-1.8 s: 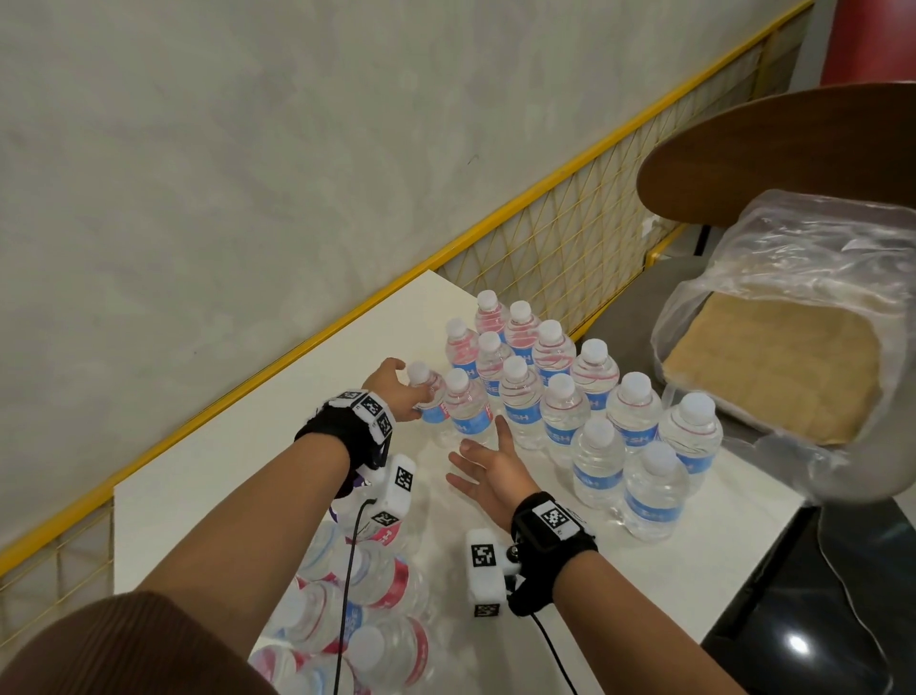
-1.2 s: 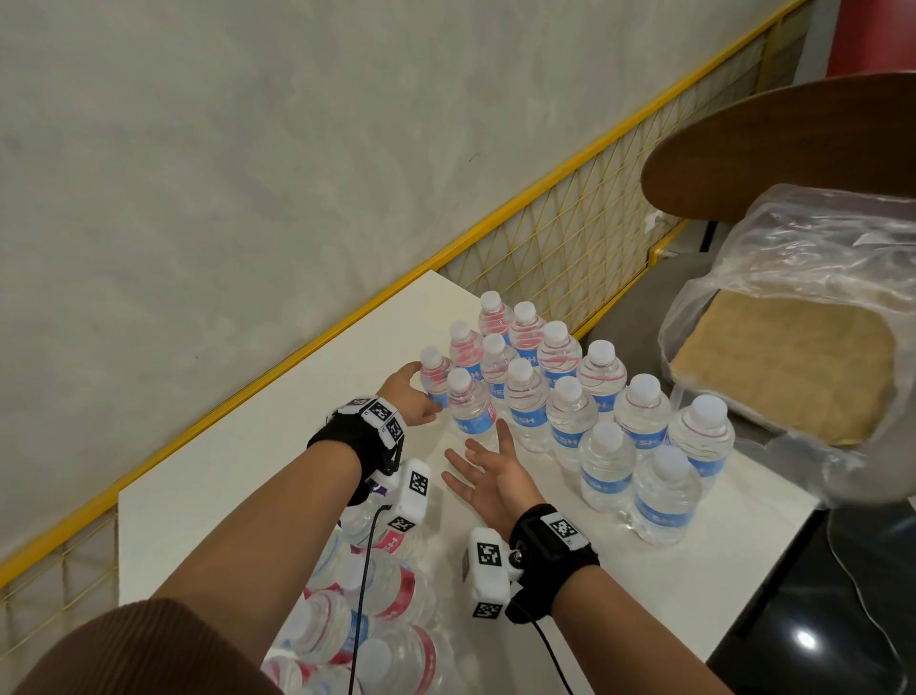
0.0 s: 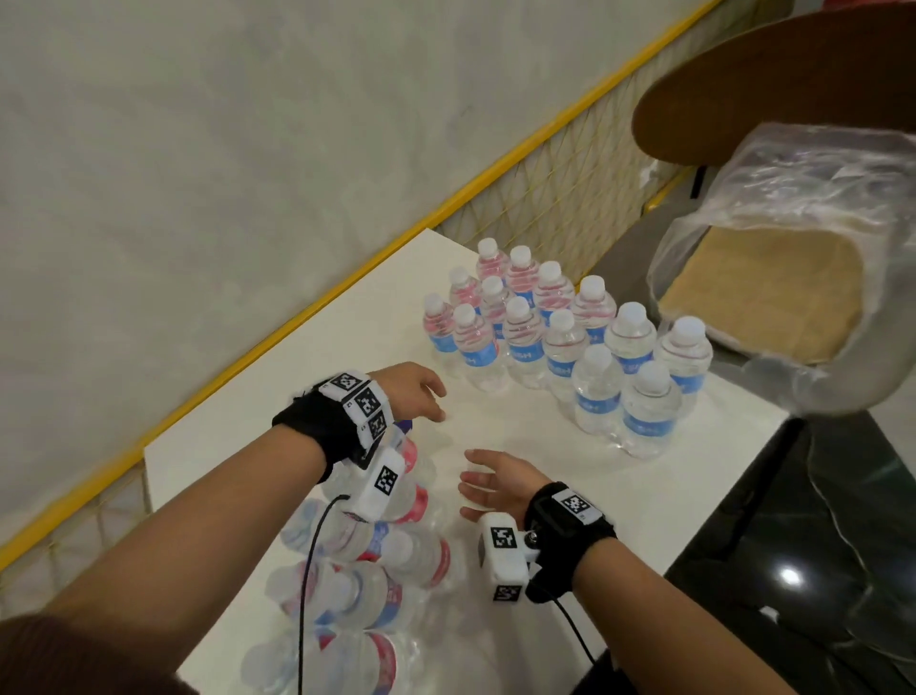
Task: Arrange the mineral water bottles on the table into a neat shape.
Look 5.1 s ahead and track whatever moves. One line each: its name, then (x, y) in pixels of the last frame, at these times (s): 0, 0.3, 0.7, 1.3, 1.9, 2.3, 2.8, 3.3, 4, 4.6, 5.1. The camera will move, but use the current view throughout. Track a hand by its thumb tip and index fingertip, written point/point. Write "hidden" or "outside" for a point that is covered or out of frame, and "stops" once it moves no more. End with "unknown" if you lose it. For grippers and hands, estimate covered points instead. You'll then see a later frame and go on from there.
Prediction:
small water bottle: (401, 502) (401, 502) (409, 493) (479, 428) (495, 382) (492, 377) (492, 372) (487, 373) (494, 371) (494, 368) (499, 365)
small water bottle: (418, 555) (418, 555) (419, 560) (493, 482) (541, 406) (536, 396) (535, 393) (531, 398) (539, 397) (544, 390) (545, 383)
left hand: (445, 412)/(442, 392) (423, 472)/(423, 446) (395, 509)/(391, 472) (480, 439)/(476, 407) (521, 379)/(497, 366) (502, 398)/(487, 359) (513, 396)/(477, 353) (511, 396)/(479, 355) (505, 395)/(481, 377) (503, 404)/(495, 384) (504, 398)/(503, 392)
right hand: (464, 456)/(462, 461) (457, 518)/(463, 546) (430, 549)/(402, 568) (502, 466)/(479, 487) (559, 410)/(548, 427) (545, 428)/(552, 403) (546, 398)/(534, 405) (546, 397)/(521, 417) (551, 391)/(515, 413) (560, 398)/(520, 416) (573, 395)/(530, 419)

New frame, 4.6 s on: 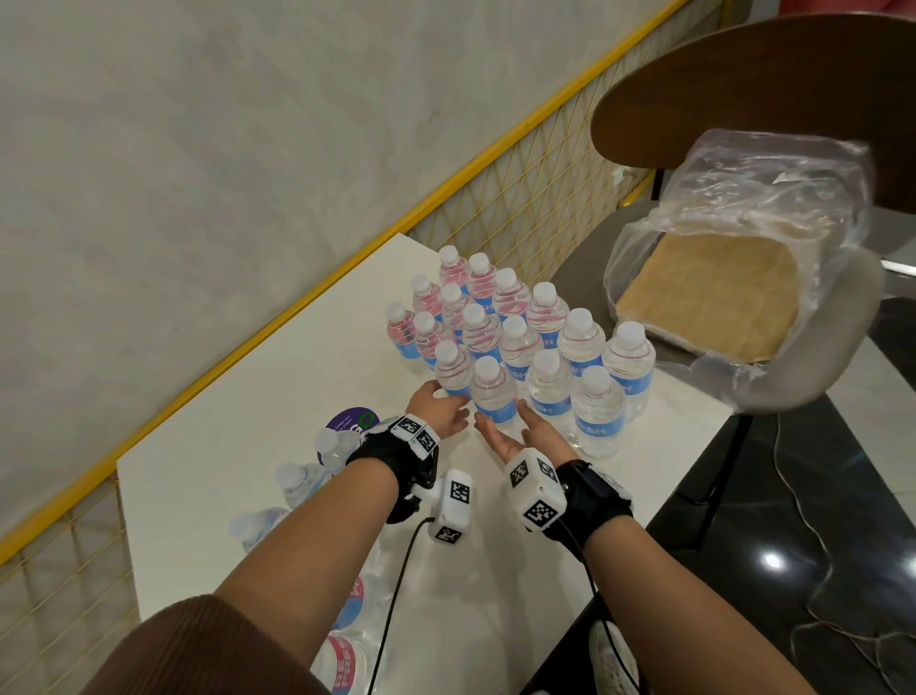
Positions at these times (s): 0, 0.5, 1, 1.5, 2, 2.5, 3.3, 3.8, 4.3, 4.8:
small water bottle: hidden hidden hidden (363, 469) (362, 468) (367, 468) (502, 429) (521, 422) (521, 430) (528, 436)
small water bottle: (330, 597) (330, 597) (330, 597) (330, 597) (331, 596) (370, 569) (537, 473) (550, 476) (566, 465) (581, 454)
left hand: (464, 408)/(459, 388) (464, 403)/(465, 396) (455, 409)/(462, 393) (389, 439)/(383, 417) (356, 461)/(348, 449) (364, 461)/(358, 435) (524, 426)/(495, 428) (548, 437)/(524, 399) (525, 455)/(501, 404) (534, 476)/(508, 434)
right hand: (515, 402)/(478, 420) (527, 399)/(489, 422) (518, 411)/(515, 432) (408, 515)/(412, 546) (375, 567)/(357, 595) (402, 546)/(380, 584) (557, 463)/(556, 473) (570, 507)/(571, 460) (559, 494)/(591, 450) (574, 485)/(606, 438)

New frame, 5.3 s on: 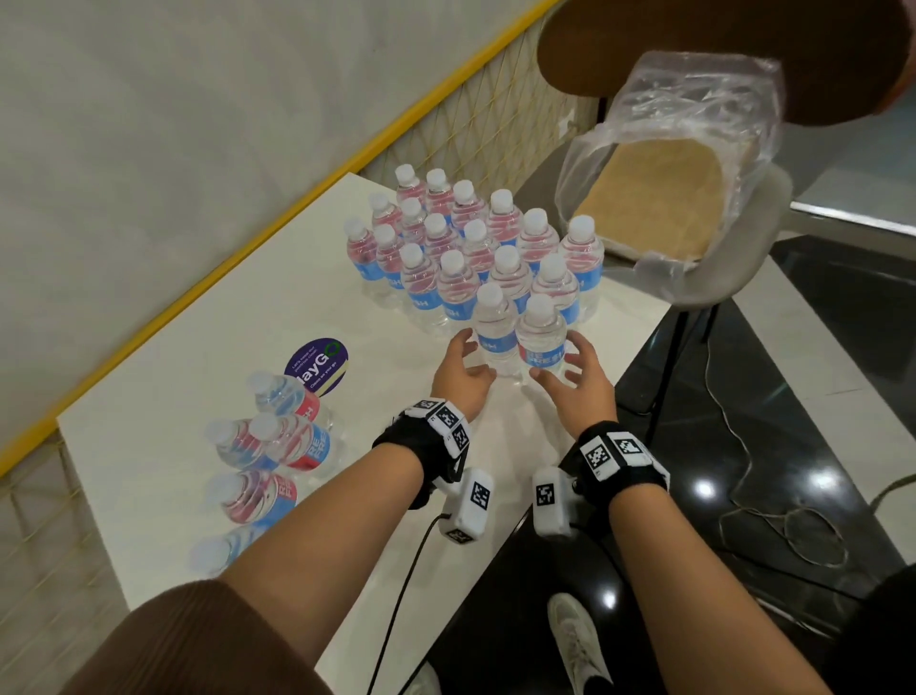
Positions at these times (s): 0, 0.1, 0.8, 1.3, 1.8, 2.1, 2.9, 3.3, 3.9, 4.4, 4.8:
small water bottle: (295, 440) (295, 440) (295, 440) (295, 440) (299, 447) (302, 451) (317, 446) (361, 386) (368, 343) (360, 327) (360, 313)
small water bottle: (258, 497) (258, 497) (258, 497) (258, 497) (258, 497) (258, 497) (325, 525) (397, 418) (418, 344) (403, 326) (398, 314)
left hand: (496, 367)/(473, 327) (499, 372)/(478, 328) (517, 337)/(490, 294) (499, 343)/(465, 295) (385, 432)/(383, 400) (304, 446)/(309, 404) (300, 421)/(308, 408) (355, 374)/(355, 358) (394, 359)/(357, 329) (387, 353)/(355, 337) (385, 342)/(357, 324)
right hand: (535, 367)/(565, 331) (535, 368)/(562, 324) (530, 368)/(565, 332) (528, 367)/(565, 331) (426, 416)/(464, 396) (339, 505)/(367, 525) (345, 506)/(331, 543) (413, 409)/(400, 440) (444, 362)/(436, 346) (425, 346)/(430, 339) (423, 341)/(426, 324)

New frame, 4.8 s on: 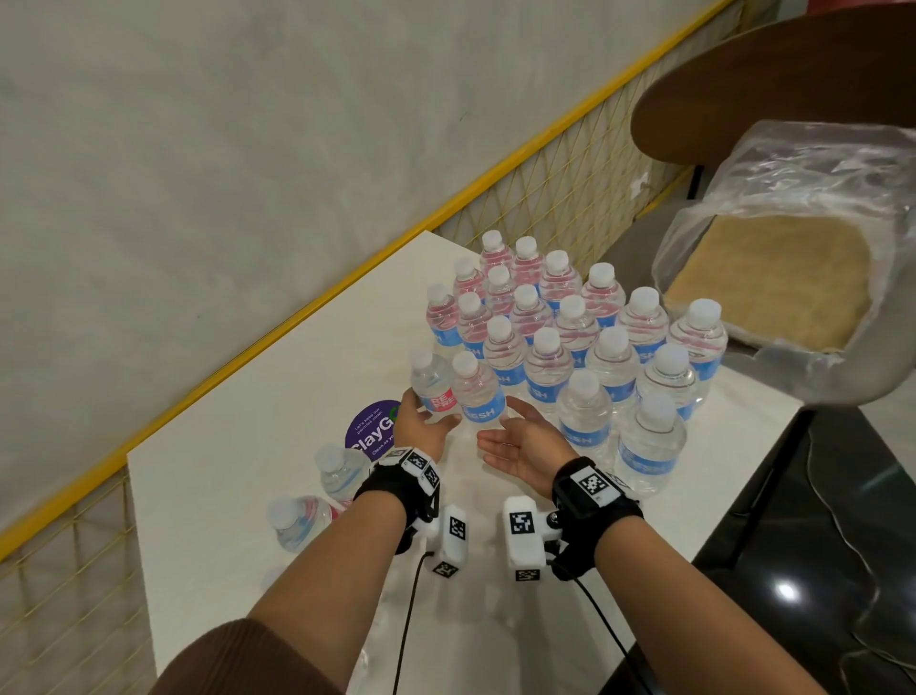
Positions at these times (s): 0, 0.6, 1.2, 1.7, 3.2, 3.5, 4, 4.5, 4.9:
small water bottle: (434, 383) (425, 372) (424, 365) (424, 361) (419, 346) stops
small water bottle: (478, 391) (472, 384) (464, 377) (464, 373) (453, 365) stops
left hand: (458, 416)/(429, 393) (455, 401)/(413, 383) (450, 403)/(413, 380) (453, 395)/(417, 375) (468, 400)/(417, 357) (452, 408)/(403, 358) (440, 404)/(406, 349) (431, 341)/(409, 317) (425, 329)/(401, 304)
right hand: (502, 422)/(504, 401) (490, 438)/(498, 408) (478, 429)/(490, 391) (465, 447)/(485, 389) (458, 437)/(474, 374) (459, 435)/(476, 371) (455, 431)/(474, 365) (457, 446)/(473, 381) (461, 448)/(474, 381)

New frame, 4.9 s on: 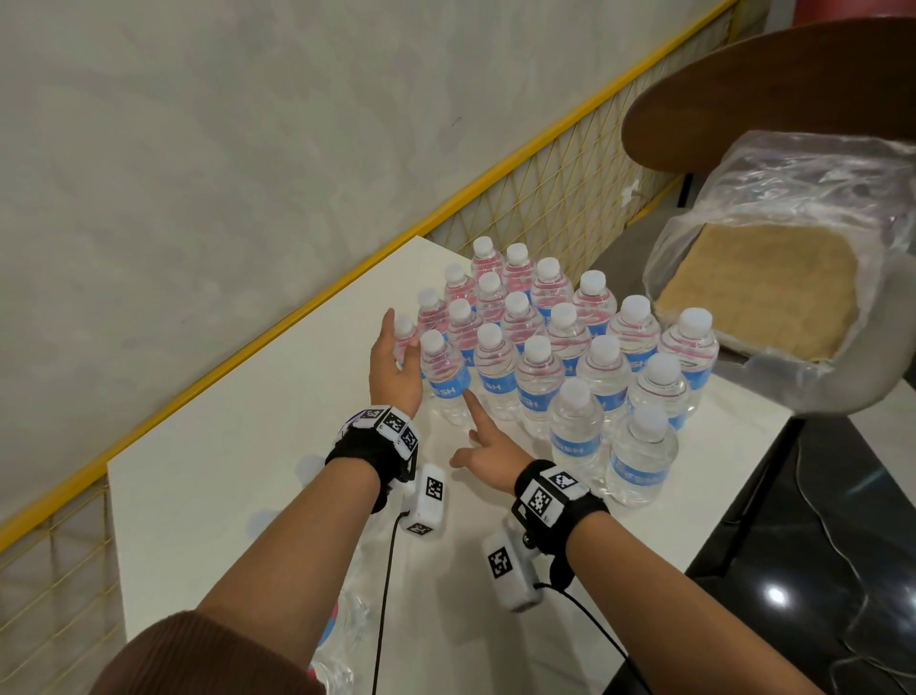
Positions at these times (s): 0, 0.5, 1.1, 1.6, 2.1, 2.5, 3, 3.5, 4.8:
small water bottle: (288, 539) (288, 539) (288, 539) (288, 539) (303, 549) (314, 541) (313, 520) (384, 475) (431, 432)
small water bottle: hidden hidden (298, 621) (298, 621) (298, 621) (316, 605) (341, 584) (422, 535) (480, 480)
small water bottle: hidden hidden outside outside (290, 672) (311, 692) (411, 582) (495, 501) (527, 494)
left hand: (415, 336)/(390, 311) (413, 339)/(406, 321) (357, 432)/(347, 407) (307, 509)/(286, 471) (299, 544)/(297, 521) (328, 538)/(304, 497) (351, 547)/(341, 518) (431, 493)/(420, 480) (453, 535)/(413, 495)
right hand: (451, 458)/(465, 389) (446, 464)/(457, 395) (399, 547)/(402, 557) (332, 691)/outside (311, 656)/(307, 684) (310, 660)/(292, 681) (433, 550)/(391, 575) (517, 483)/(480, 495) (507, 531)/(539, 480)

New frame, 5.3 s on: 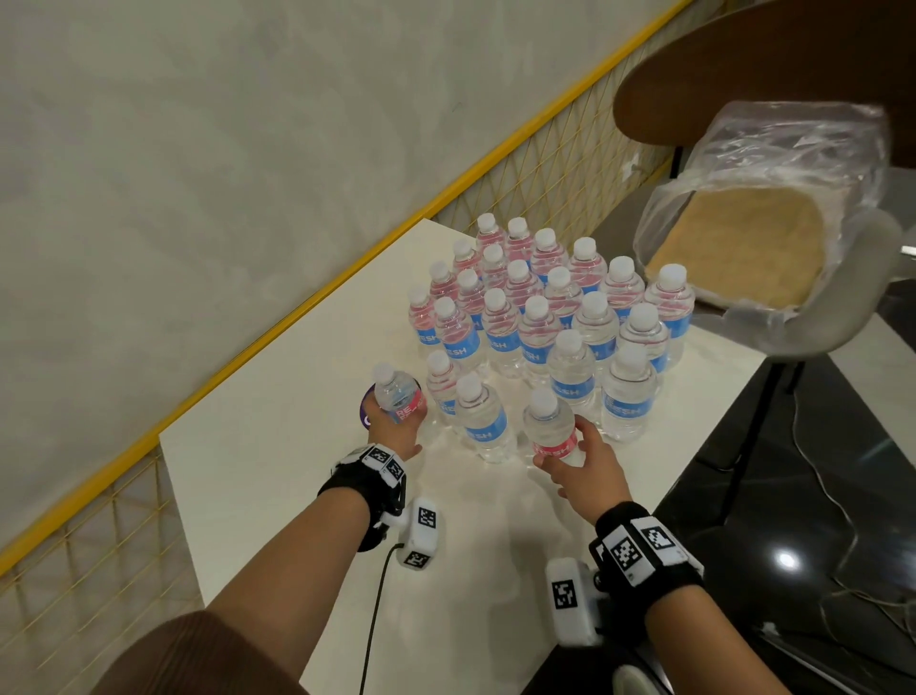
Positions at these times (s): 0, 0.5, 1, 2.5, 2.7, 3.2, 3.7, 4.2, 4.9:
small water bottle: (445, 385) (493, 370) (514, 366) stops
small water bottle: (482, 414) (482, 414) (482, 414) (482, 414) (482, 414) (482, 414) (507, 417) (547, 398) (550, 398)
small water bottle: (551, 428) (565, 426) (578, 427) (565, 415) (565, 416) (564, 417) (578, 424) (602, 428) (604, 427)
small water bottle: (399, 396) (450, 383) (461, 372) (467, 363) (471, 353) stops
left hand: (426, 410)/(383, 396) (469, 403)/(436, 374) (472, 398)/(450, 346) (475, 379)/(449, 342) (482, 365)/(451, 341) (471, 350)/(454, 328) (532, 461)/(502, 412) (562, 434)/(539, 404) (566, 430)/(541, 407)
right hand: (537, 457)/(565, 417) (543, 454)/(576, 417) (556, 452)/(591, 417) (548, 443)/(580, 413) (554, 444)/(585, 414) (553, 445)/(584, 414) (565, 451)/(598, 422) (587, 458)/(621, 427) (592, 454)/(625, 420)

